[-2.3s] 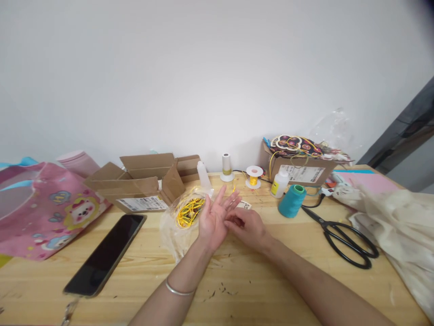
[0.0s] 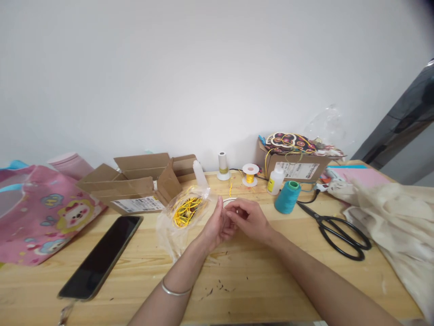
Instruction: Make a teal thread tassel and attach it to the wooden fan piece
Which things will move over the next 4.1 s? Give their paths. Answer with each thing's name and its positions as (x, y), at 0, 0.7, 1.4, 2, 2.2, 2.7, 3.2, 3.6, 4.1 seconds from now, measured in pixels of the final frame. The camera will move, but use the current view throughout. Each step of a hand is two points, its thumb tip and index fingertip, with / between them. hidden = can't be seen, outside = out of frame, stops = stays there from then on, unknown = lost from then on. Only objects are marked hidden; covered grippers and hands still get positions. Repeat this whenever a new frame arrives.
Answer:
left hand: (221, 197)/(238, 218) (228, 209)/(260, 252) (216, 202)/(253, 246) (212, 202)/(251, 249) (213, 201)/(253, 249) (190, 193)/(212, 194) (196, 190)/(214, 188) (214, 193)/(238, 201) (220, 198)/(236, 230)
right hand: (229, 213)/(224, 211) (228, 211)/(227, 209) (230, 207)/(225, 215) (228, 215)/(225, 217) (230, 208)/(226, 213) (225, 218)/(227, 227) (225, 235)/(227, 238) (224, 224)/(224, 224) (227, 216)/(226, 217)

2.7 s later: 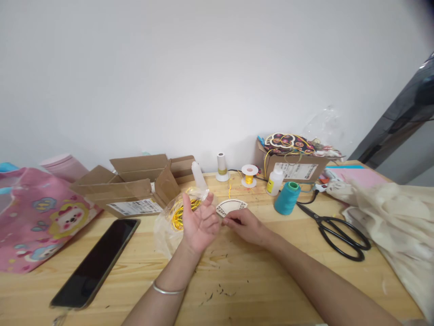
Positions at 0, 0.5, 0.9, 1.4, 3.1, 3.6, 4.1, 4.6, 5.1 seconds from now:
teal thread strand and loops: hidden hidden hidden hidden hidden (234, 248) (214, 228) (207, 217) (214, 220)
left hand: (188, 195)/(211, 196) (195, 193)/(213, 190) (213, 195)/(237, 202) (219, 200)/(236, 233) (204, 213)/(268, 267) (206, 204)/(259, 228) (188, 197)/(223, 185) (191, 191)/(208, 179) (206, 195)/(222, 184)
right hand: (225, 221)/(227, 230) (225, 238)/(227, 241) (224, 227)/(223, 227) (226, 218)/(226, 219) (231, 237)/(227, 237) (225, 228)/(225, 229) (224, 218)/(220, 219) (222, 220)/(220, 219) (222, 222)/(220, 221)

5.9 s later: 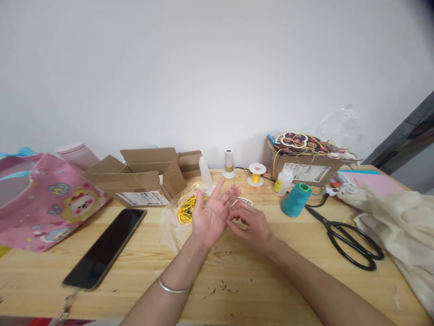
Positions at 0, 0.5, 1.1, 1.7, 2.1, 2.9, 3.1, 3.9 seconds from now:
teal thread strand and loops: (217, 214) (220, 219) (218, 213) (217, 212) (217, 214) (211, 210) (209, 209) (221, 218)
left hand: (201, 187)/(225, 178) (210, 191)/(235, 183) (202, 188)/(226, 180) (204, 189)/(223, 181) (200, 188)/(223, 179) (190, 187)/(213, 177) (189, 187)/(210, 178) (216, 189)/(244, 202)
right hand: (230, 220)/(229, 224) (230, 221)/(229, 222) (232, 221)/(231, 224) (232, 223)/(231, 226) (233, 216)/(234, 221) (236, 206)/(234, 207) (228, 218)/(225, 217) (228, 228)/(229, 230)

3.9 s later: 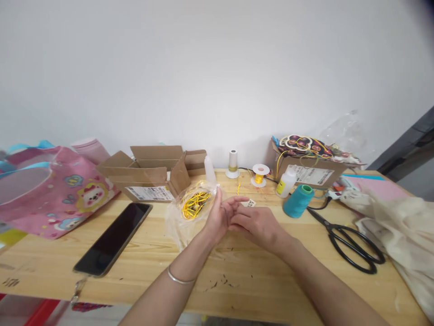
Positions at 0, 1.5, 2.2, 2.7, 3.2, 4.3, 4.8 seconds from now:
teal thread strand and loops: (224, 215) (214, 207) (228, 218) (238, 230) (222, 219) (224, 212) (226, 213)
left hand: (220, 187)/(247, 200) (194, 184)/(218, 174) (221, 189)/(251, 201) (229, 202)/(264, 242) (203, 187)/(238, 183) (206, 188)/(236, 179) (209, 188)/(239, 180)
right hand: (231, 225)/(232, 227) (231, 226)/(233, 233) (236, 221)/(236, 219) (240, 213)/(242, 215) (236, 218)/(229, 221) (234, 214)/(235, 216) (234, 220)/(235, 223)

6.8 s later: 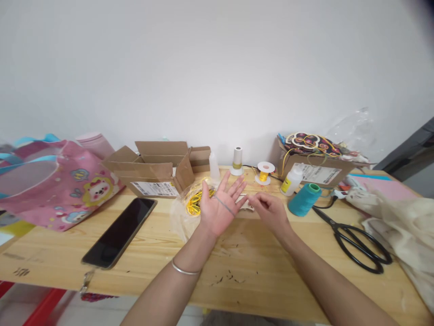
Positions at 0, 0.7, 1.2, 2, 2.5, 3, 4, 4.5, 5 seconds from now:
teal thread strand and loops: (225, 206) (229, 209) (230, 211) (226, 209) (225, 206) (222, 206) (235, 219) (242, 228) (245, 234)
left hand: (207, 179)/(231, 170) (214, 182)/(244, 176) (230, 189)/(245, 207) (233, 189)/(234, 203) (228, 186)/(231, 194) (228, 186)/(233, 194) (220, 185)/(251, 183) (230, 191)/(272, 205) (239, 197)/(283, 229)
right hand: (248, 197)/(247, 207) (253, 197)/(253, 200) (245, 212)/(236, 203) (327, 147)/(326, 149) outside (389, 163)/(387, 167) unknown

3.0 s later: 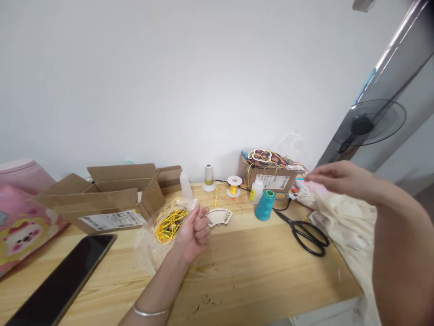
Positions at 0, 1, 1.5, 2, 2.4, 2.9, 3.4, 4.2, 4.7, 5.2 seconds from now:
teal thread strand and loops: (194, 226) (208, 237) (215, 245) (218, 251) (221, 255) (214, 249) (203, 227) (210, 231) (207, 229) (203, 228)
left hand: (200, 205)/(204, 212) (191, 205)/(220, 199) (202, 210)/(239, 217) (211, 214)/(250, 237) (216, 216)/(255, 244) (205, 211)/(244, 227) (181, 204)/(208, 193) (201, 208)/(224, 201) (189, 204)/(215, 195) (202, 210)/(207, 193)

